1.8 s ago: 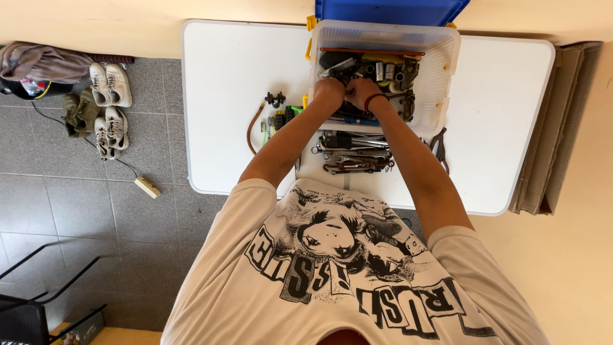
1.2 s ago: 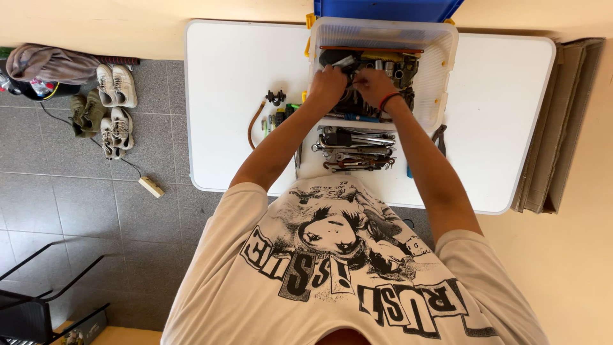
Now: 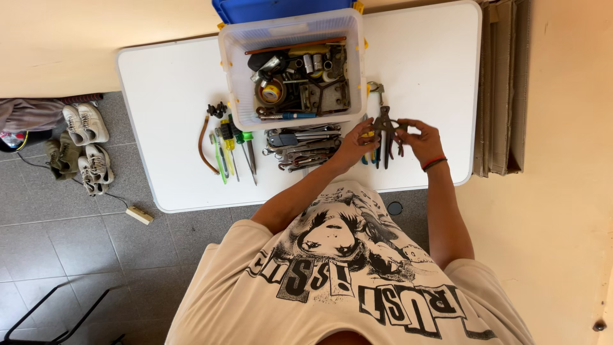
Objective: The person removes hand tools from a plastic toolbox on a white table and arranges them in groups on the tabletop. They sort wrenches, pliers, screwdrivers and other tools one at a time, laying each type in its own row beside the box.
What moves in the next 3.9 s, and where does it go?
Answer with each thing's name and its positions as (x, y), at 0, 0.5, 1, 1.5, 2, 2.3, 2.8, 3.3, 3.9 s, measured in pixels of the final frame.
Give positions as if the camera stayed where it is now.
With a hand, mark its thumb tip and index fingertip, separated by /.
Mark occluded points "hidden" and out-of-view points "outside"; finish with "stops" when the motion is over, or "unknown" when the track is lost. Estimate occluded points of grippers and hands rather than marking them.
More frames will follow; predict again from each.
gray metal clamp: (385, 129) (385, 85) (379, 83) (377, 76) stops
dark Y-shaped socket wrench: (321, 90) (321, 90) (321, 90) (321, 90) (321, 90) (321, 90) (322, 92) (323, 94) (330, 74)
left hand: (378, 145)/(373, 118) (393, 120)/(369, 93) (392, 115)/(370, 91) (377, 157)/(377, 125) (307, 117)/(308, 102) (304, 99)/(301, 95) (318, 104)/(316, 93) (316, 103)/(317, 95) (326, 87)/(325, 81)
right hand: (399, 132)/(398, 121) (389, 91)/(394, 79) (383, 87)/(387, 74) (392, 85)/(399, 73) (342, 85)/(339, 72) (325, 96)/(319, 83) (332, 87)/(333, 86) (333, 87)/(330, 81) (339, 74)/(339, 69)

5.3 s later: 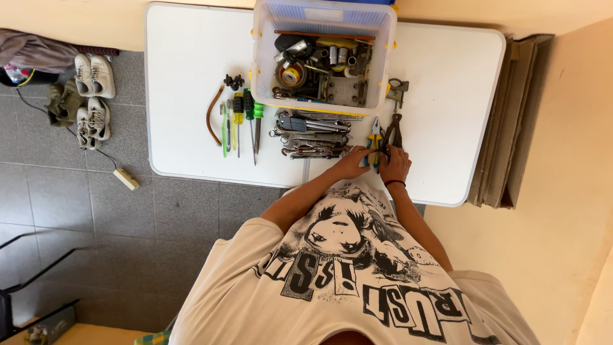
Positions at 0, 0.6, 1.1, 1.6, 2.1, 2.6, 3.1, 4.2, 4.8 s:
small black-handled tool: hidden hidden hidden hidden (320, 64) (387, 98) (408, 145) (398, 144) (398, 144)
left hand: (372, 169)/(376, 147) (340, 124)/(344, 113) (314, 94)/(308, 89) (308, 71)/(301, 62) (309, 72)/(312, 53) (366, 115)/(382, 86) (389, 169)/(407, 147) (361, 141)/(367, 124) (317, 94)/(317, 79)
right hand: (382, 154)/(385, 147) (383, 104)/(385, 99) (340, 82)/(339, 71) (307, 71)/(308, 64) (317, 69)/(319, 56) (389, 106)/(393, 88) (412, 151)/(419, 138) (403, 116)/(407, 108) (340, 87)/(341, 78)

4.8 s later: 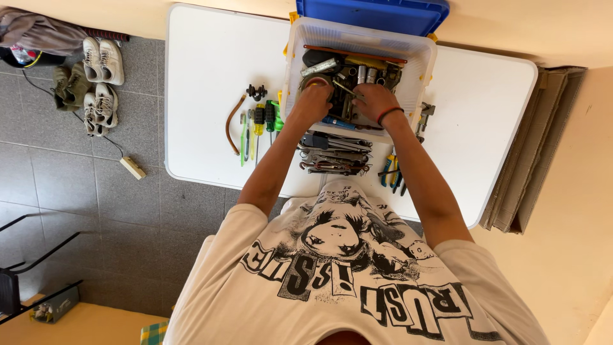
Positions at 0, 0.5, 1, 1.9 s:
long metal bolt: (344, 88) (347, 90) (350, 92) (438, 159)
left hand: (331, 106)/(332, 91) (338, 96)/(342, 87) (339, 92)/(342, 92) (424, 180)/(432, 155)
right hand: (354, 100)/(356, 91) (351, 96)/(354, 91) (356, 94)/(356, 87) (434, 166)/(437, 163)

